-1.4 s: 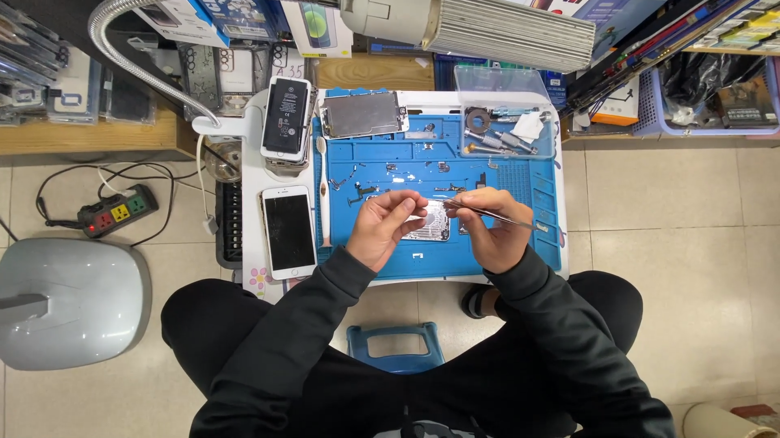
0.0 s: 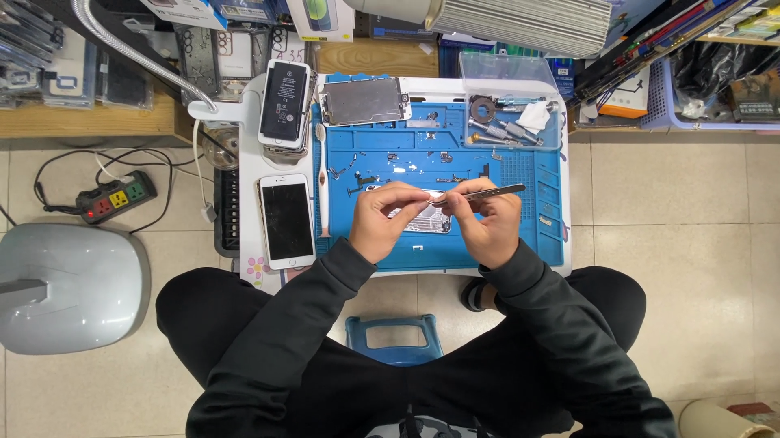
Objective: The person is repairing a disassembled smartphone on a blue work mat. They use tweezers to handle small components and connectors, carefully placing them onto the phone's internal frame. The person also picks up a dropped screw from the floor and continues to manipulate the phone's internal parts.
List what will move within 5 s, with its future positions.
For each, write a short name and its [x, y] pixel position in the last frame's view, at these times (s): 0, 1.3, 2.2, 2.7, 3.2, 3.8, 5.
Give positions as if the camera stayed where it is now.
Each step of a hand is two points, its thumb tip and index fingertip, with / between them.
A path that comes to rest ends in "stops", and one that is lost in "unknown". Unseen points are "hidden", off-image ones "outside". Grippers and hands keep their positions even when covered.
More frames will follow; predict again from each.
metal tweezers: [484, 193] [481, 190] [479, 188] [477, 187] [448, 191] [434, 199] [415, 222]
silver phone housing: [424, 217] [424, 217] [424, 217] [424, 217] [401, 210] [398, 209] [409, 204]
tiny phone component: [436, 197] [435, 200] [434, 198] [434, 198] [418, 208] hidden hidden
left hand: [426, 203]/[430, 194] [426, 204]/[430, 195] [426, 202]/[428, 193] [406, 209]/[410, 185] [379, 228]/[382, 210] [379, 221]/[384, 201] [380, 217]/[398, 197]
right hand: [451, 191]/[450, 197] [450, 189]/[447, 197] [449, 190]/[445, 195] [446, 188]/[444, 192] [425, 196]/[422, 200] [411, 209]/[410, 212] [389, 233]/[390, 238]

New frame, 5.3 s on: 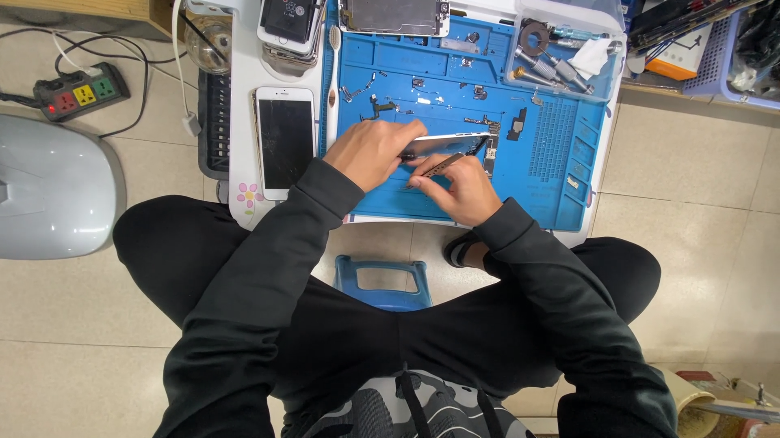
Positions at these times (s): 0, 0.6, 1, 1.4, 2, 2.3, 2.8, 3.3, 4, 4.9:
metal tweezers: [439, 165] [443, 159] [440, 160] [439, 160] [438, 159] [437, 160] [437, 159] [439, 159] [437, 158] [469, 158]
right hand: [411, 174]/[413, 178] [419, 160]/[419, 161] [419, 157]/[417, 157] [417, 157]/[416, 156] [416, 157]/[416, 157] [416, 158]/[417, 156] [416, 158]/[418, 157] [418, 157]/[417, 156] [415, 157]/[416, 157] [439, 156]/[439, 157]

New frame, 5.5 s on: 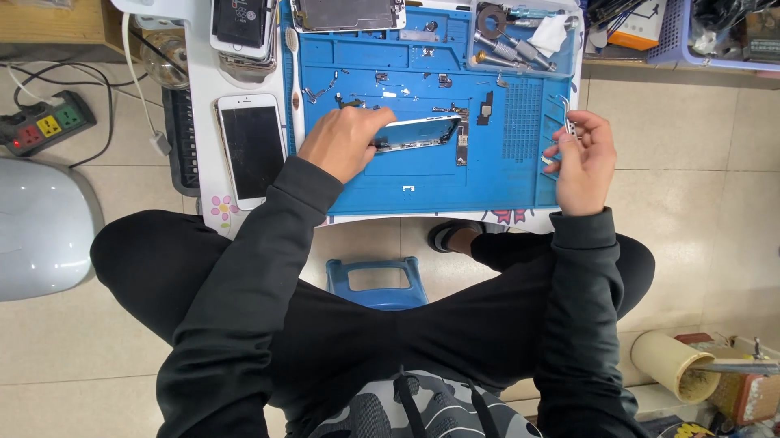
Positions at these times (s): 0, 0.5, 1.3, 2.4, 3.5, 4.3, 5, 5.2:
metal tweezers: [570, 129] [532, 144] [520, 151] stops
silver phone housing: [414, 133] [414, 133] [415, 133] [415, 133] [388, 137] [385, 138] [377, 141] [375, 141]
silver precision screwdriver: [531, 54] [531, 54] [535, 39] [567, 30] [393, 128] [393, 128] [381, 126] hidden
right hand: [568, 134]/[571, 115] [527, 157]/[538, 142] [541, 46]/[552, 46] [584, 22]/[582, 21] [389, 128]/[393, 128] [387, 127]/[392, 125] [384, 124]/[380, 126] [379, 124]/[379, 126]

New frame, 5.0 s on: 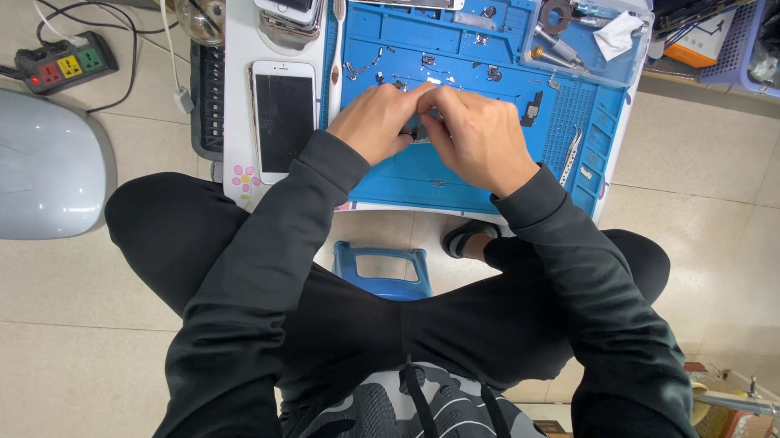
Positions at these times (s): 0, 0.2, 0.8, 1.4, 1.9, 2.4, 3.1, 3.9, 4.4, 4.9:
silver phone housing: [418, 129] [415, 129] [409, 130] [414, 125] [412, 122] [414, 122] [414, 121] [453, 123] stops
silver precision screwdriver: [430, 114] hidden hidden hidden hidden hidden hidden [503, 135] [425, 152] [422, 152]
left hand: [407, 135]/[425, 111] [408, 132]/[421, 115] [405, 144]/[408, 118] [405, 132]/[416, 102] [404, 131]/[408, 104] [404, 131]/[408, 102] [399, 130]/[409, 97] [408, 127]/[414, 102] stops
right hand: [431, 113]/[427, 113] [426, 111]/[426, 114] [416, 115]/[426, 118] [425, 106]/[436, 111] [419, 103]/[430, 107] [427, 102]/[423, 101] [418, 100]/[417, 101] [513, 110]/[507, 115] [420, 147]/[418, 138] [420, 144]/[416, 137]

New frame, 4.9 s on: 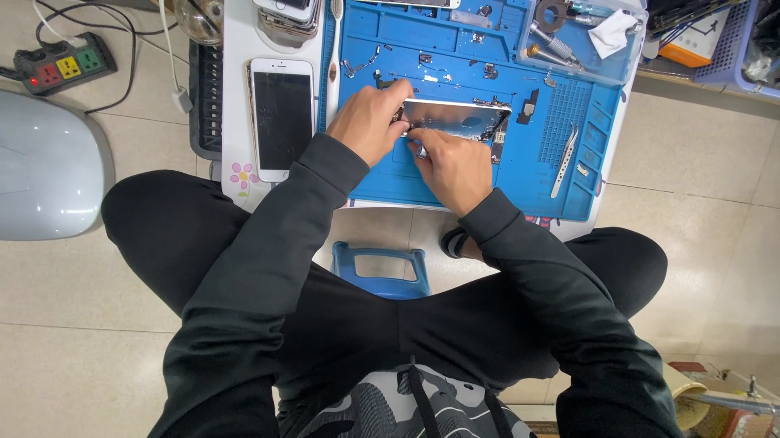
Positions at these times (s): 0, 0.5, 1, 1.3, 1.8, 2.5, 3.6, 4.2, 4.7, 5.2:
silver precision screwdriver: [419, 150] [417, 149] [423, 151] [424, 150] [438, 153] [439, 152] [425, 163] [446, 152] [445, 143] [639, 50]
left hand: [404, 123]/[408, 102] [405, 123]/[404, 103] [406, 124]/[405, 103] [404, 130]/[405, 104] [402, 129]/[406, 103] [401, 127]/[413, 97] [389, 129]/[409, 102] [400, 128]/[412, 97] [401, 130]/[412, 101] [407, 130]/[406, 115]
right hand: [417, 142]/[413, 135] [423, 142]/[416, 131] [429, 145]/[417, 131] [426, 145]/[416, 134] [431, 148]/[421, 139] [431, 149]/[421, 139] [428, 159]/[413, 139] [429, 144]/[427, 137] [433, 134]/[431, 137] [649, 34]/[627, 43]

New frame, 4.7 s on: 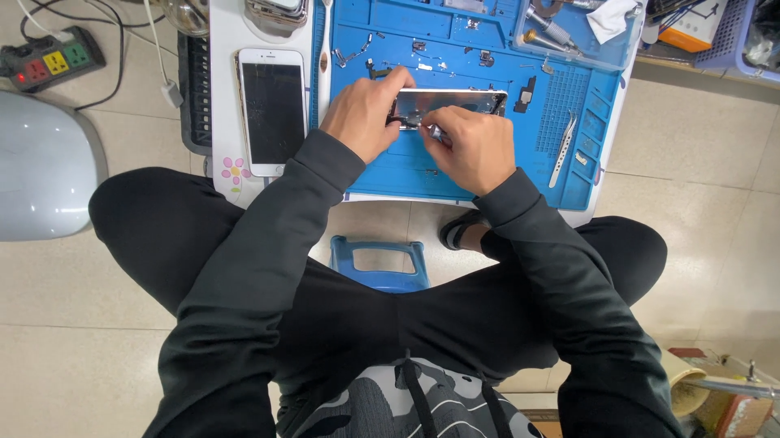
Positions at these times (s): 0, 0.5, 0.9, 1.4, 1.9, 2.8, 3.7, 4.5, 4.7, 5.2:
metal tweezers: [562, 151] [562, 151] [562, 151] [562, 151] [562, 151] [580, 108] [528, 2] [511, 21] stops
silver precision screwdriver: [439, 134] [628, 33] [620, 16] [584, 27] [590, 32] stops
left hand: [395, 122]/[405, 91] [400, 121]/[399, 105] [404, 118]/[395, 113] [402, 117]/[396, 114] [401, 118]/[398, 112] [403, 122]/[399, 108] [399, 122]/[404, 109] stops
right hand: [427, 125]/[425, 128] [649, 13]/[626, 24] [616, 13]/[617, 10] [586, 36]/[596, 33] [594, 95]/[596, 98] [589, 115]/[591, 77] [495, 1]/[497, 5] [475, 20]/[482, 22] stops

